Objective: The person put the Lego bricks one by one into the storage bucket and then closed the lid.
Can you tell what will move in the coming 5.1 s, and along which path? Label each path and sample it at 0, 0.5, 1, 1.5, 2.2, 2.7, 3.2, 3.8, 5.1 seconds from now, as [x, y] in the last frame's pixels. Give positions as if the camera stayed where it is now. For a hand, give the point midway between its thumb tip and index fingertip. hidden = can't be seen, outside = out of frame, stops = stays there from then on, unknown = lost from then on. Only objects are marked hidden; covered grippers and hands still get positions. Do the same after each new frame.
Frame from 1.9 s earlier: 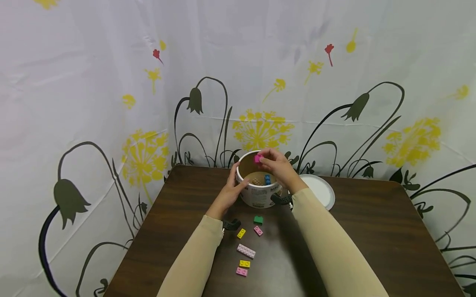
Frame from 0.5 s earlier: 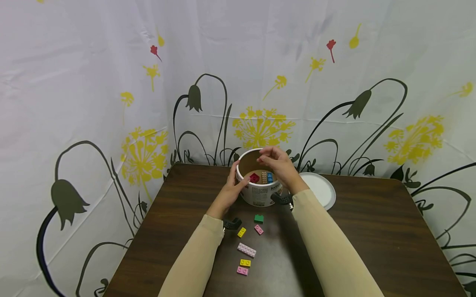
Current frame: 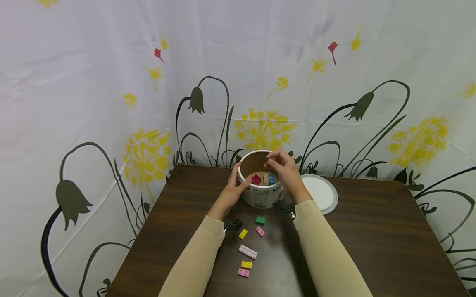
long pale pink Lego brick: [248, 252] [248, 252] [248, 252] [248, 252] [248, 252] [248, 252] [252, 250] [252, 250] [272, 169]
right hand: [258, 158] [254, 180] [254, 203] [245, 239] [241, 246] [239, 252] [241, 251] [244, 249] [266, 171]

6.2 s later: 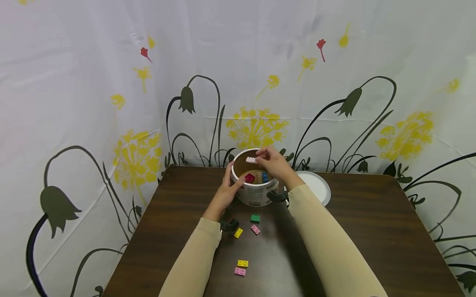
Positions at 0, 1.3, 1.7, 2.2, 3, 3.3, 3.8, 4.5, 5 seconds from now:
small pink Lego brick: [239, 271] [239, 271] [239, 271] [239, 271] [239, 271] [239, 273] [241, 275] [242, 273] [248, 241]
right hand: [247, 156] [248, 156] [251, 155] [253, 183] [227, 275] [227, 278] [227, 275] [229, 273] [235, 243]

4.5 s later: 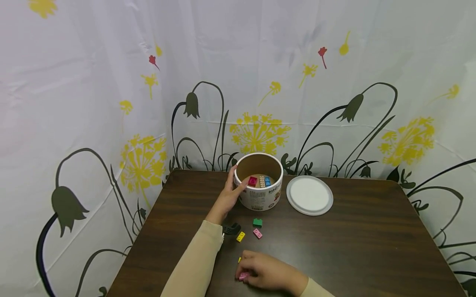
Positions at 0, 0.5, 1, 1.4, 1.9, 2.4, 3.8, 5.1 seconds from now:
small pink Lego brick: [244, 276] [250, 244] [265, 198] [265, 176] [260, 160] [260, 159] hidden hidden
right hand: [231, 276] [238, 245] [252, 199] [253, 176] [250, 159] [249, 160] [245, 164] [258, 163]

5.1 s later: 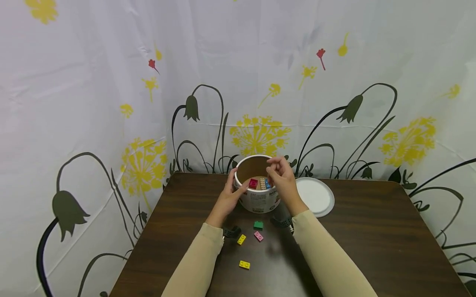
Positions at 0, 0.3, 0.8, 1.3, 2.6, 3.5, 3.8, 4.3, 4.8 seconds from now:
yellow Lego brick: [245, 265] [245, 265] [245, 265] [245, 265] [245, 264] [245, 266] [246, 266] [252, 231] [267, 172]
right hand: [258, 165] [257, 176] [251, 208] [239, 245] [234, 264] [235, 265] [235, 264] [244, 229] [258, 173]

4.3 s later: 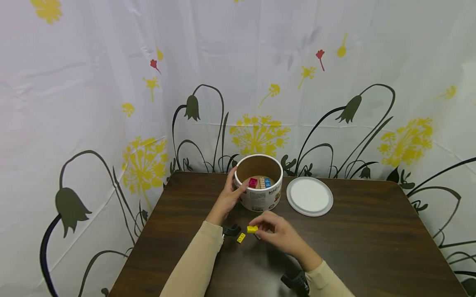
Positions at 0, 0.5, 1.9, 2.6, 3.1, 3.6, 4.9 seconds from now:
yellow Lego brick: [252, 229] [267, 171] hidden hidden hidden hidden hidden
right hand: [243, 227] [257, 172] [250, 166] [250, 167] [252, 174] [254, 195] [248, 225]

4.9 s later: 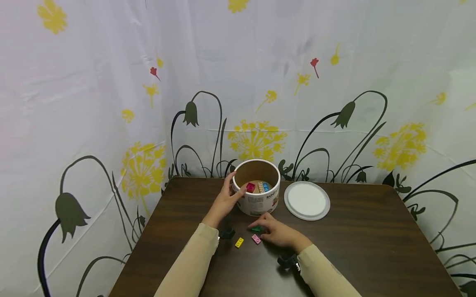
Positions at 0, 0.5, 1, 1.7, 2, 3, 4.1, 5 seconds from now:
green Lego brick: [256, 229] [259, 232] [259, 232] [264, 218] [266, 196] [257, 172] [257, 190] [257, 190]
right hand: [246, 229] [247, 232] [247, 231] [254, 217] [256, 197] [248, 173] [244, 171] [250, 179]

